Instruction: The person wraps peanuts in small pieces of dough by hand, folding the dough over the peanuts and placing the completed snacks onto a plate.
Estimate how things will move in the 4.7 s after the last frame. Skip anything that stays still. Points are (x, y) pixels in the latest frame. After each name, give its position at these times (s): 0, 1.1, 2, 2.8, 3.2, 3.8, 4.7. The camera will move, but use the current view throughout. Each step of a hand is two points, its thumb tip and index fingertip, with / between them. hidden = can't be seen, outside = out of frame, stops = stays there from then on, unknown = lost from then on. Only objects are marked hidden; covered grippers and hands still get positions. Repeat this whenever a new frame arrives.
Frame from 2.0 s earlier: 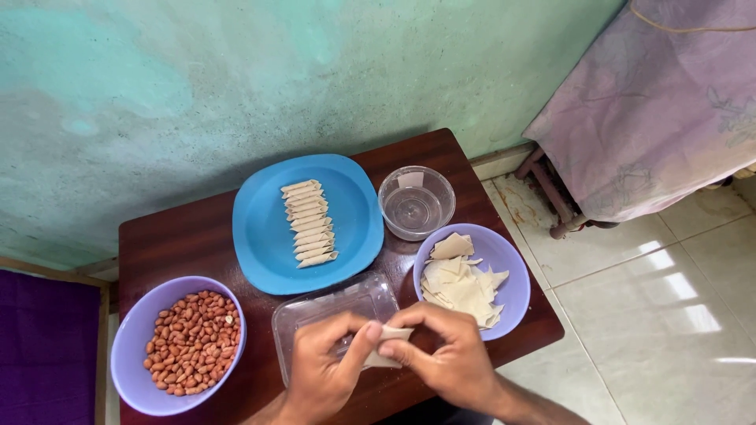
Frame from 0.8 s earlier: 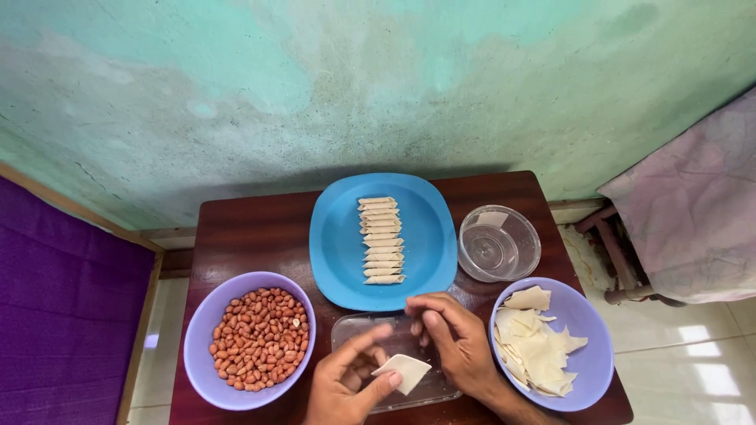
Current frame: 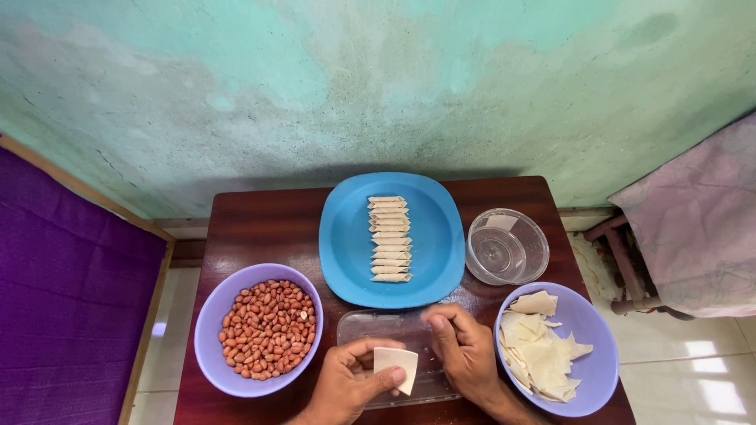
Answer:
small square of dough: (397, 367) (402, 353) (410, 360) (407, 378) (406, 392) (393, 353) (397, 357)
left hand: (405, 374)/(405, 352) (399, 362)/(395, 365) (401, 369)/(390, 377) (403, 369)/(389, 393) (395, 362)/(390, 365) (383, 345)/(380, 375) (385, 346)/(388, 380)
right hand: (434, 321)/(423, 322) (408, 341)/(411, 347) (399, 359)/(406, 368) (403, 359)/(440, 374) (398, 364)/(427, 385) (385, 375)/(378, 376) (389, 357)/(399, 366)

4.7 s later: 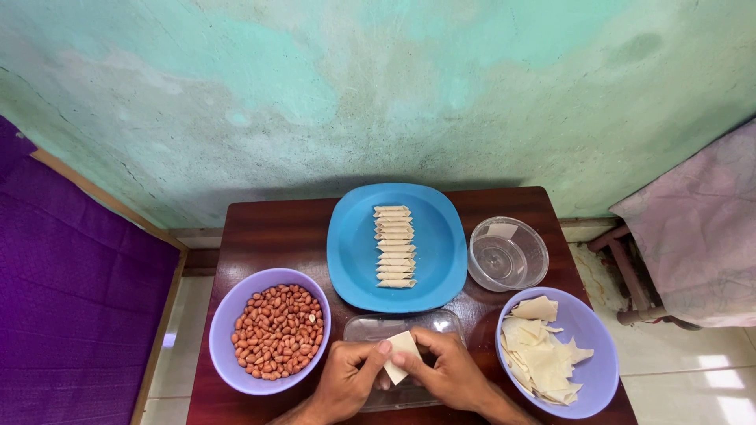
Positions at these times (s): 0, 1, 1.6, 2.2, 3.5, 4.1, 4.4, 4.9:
small square of dough: (400, 355) (395, 349) (395, 342) (411, 374) (404, 379) (396, 355) (404, 373) (396, 364)
left hand: (389, 344)/(392, 379) (380, 344)/(392, 390) (400, 356)/(397, 363) (412, 383)/(389, 383) (411, 375)/(400, 378) (396, 351)/(394, 340) (405, 357)/(396, 358) (391, 346)/(393, 342)
right hand: (392, 356)/(402, 365) (408, 354)/(399, 342) (407, 356)/(408, 318) (414, 346)/(418, 361) (401, 367)/(432, 382) (401, 350)/(418, 368) (401, 354)/(425, 375) (396, 350)/(401, 366)

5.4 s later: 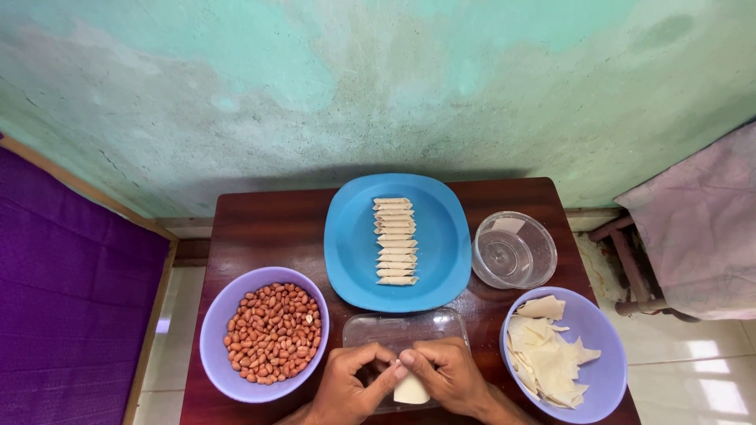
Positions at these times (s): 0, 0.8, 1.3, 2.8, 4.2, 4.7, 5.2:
small square of dough: (410, 386) (399, 365) (400, 364) (406, 374) (382, 359) (365, 379) (365, 379)
left hand: (406, 367)/(398, 371) (405, 366)/(395, 354) (394, 351)/(392, 354) (401, 371)/(384, 385) (392, 399)/(375, 391) (287, 345)/(278, 296) (261, 359)/(282, 330)
right hand: (402, 356)/(429, 378) (404, 348)/(404, 363) (393, 359)/(399, 353) (401, 370)/(392, 343) (400, 352)/(391, 337) (336, 339)/(321, 330) (321, 316)/(315, 319)

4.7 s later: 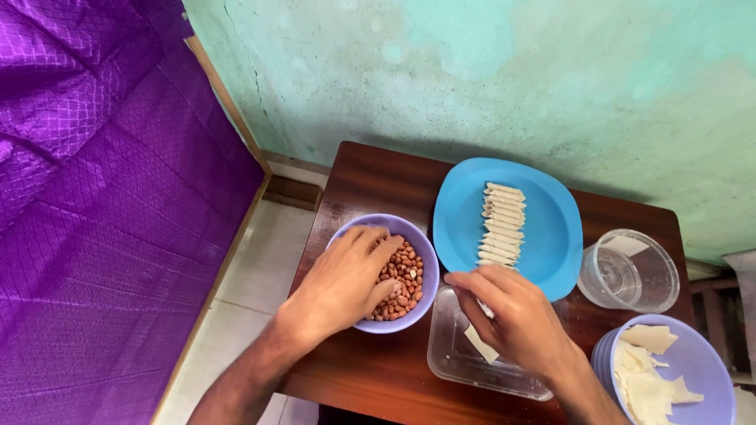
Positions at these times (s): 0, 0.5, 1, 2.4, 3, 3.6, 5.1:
small square of dough: (482, 341) (482, 341) (482, 341) (482, 341) (482, 341) (482, 341) (494, 331)
left hand: (397, 287)/(399, 240) (368, 293)/(389, 273) (359, 269)/(380, 258) (368, 273)/(372, 259) (402, 285)/(401, 255) (381, 251)/(372, 249) (499, 360)/(490, 353)
right hand: (459, 293)/(449, 280) (433, 271)/(428, 272) (408, 266)/(402, 275) (389, 248)/(391, 253) (400, 242)/(399, 238) (401, 287)/(400, 280) (496, 359)/(496, 350)

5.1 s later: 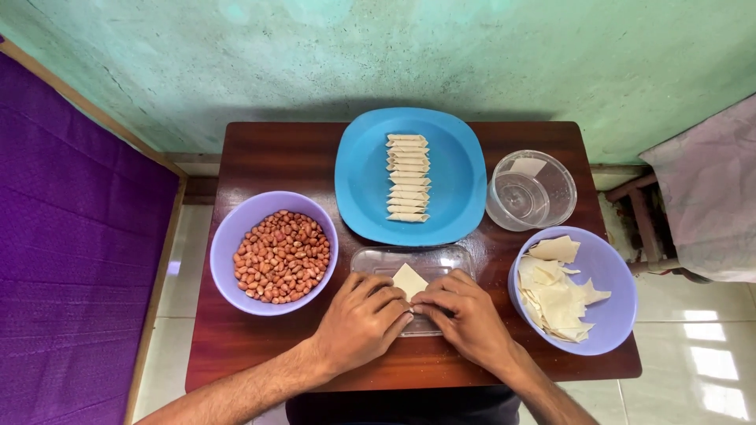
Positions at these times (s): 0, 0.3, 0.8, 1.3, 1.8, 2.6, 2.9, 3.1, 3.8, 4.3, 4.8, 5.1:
left hand: (412, 310)/(403, 306) (412, 307)/(407, 300) (407, 303)/(405, 302) (406, 304)/(401, 302) (406, 305)/(402, 301) (403, 304)/(403, 302) (409, 304)/(405, 300) (409, 300)/(405, 297) stops

